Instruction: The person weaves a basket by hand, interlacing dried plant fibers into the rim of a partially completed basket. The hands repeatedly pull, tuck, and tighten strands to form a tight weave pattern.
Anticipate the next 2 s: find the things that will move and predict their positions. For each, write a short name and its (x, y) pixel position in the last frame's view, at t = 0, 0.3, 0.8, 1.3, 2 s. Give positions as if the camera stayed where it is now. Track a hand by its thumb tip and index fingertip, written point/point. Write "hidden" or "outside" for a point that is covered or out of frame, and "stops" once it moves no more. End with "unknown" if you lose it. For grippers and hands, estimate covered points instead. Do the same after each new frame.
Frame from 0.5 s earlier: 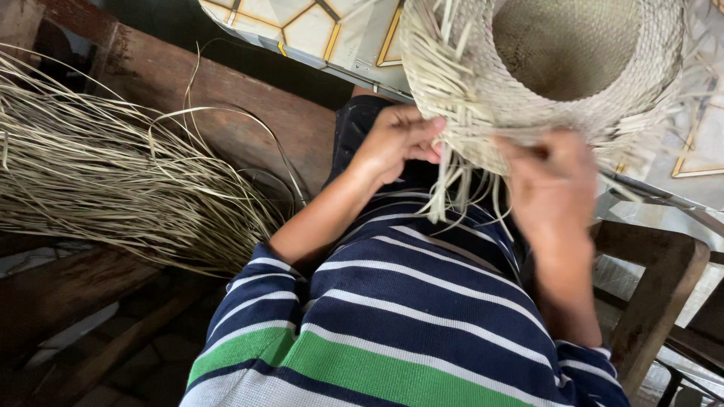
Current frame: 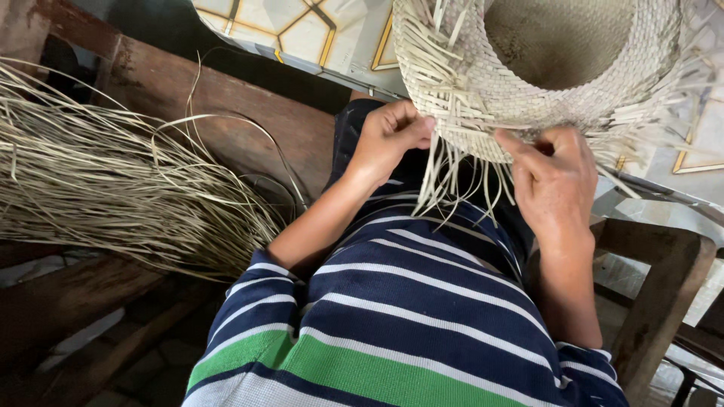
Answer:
left hand: (431, 120)/(419, 137) (439, 116)/(428, 133) (433, 120)/(428, 118) (436, 125)/(429, 120) (426, 115)/(423, 128)
right hand: (523, 143)/(501, 135) (551, 147)/(554, 122) (460, 132)/(461, 135) (462, 127)/(460, 138) (467, 125)/(448, 134)

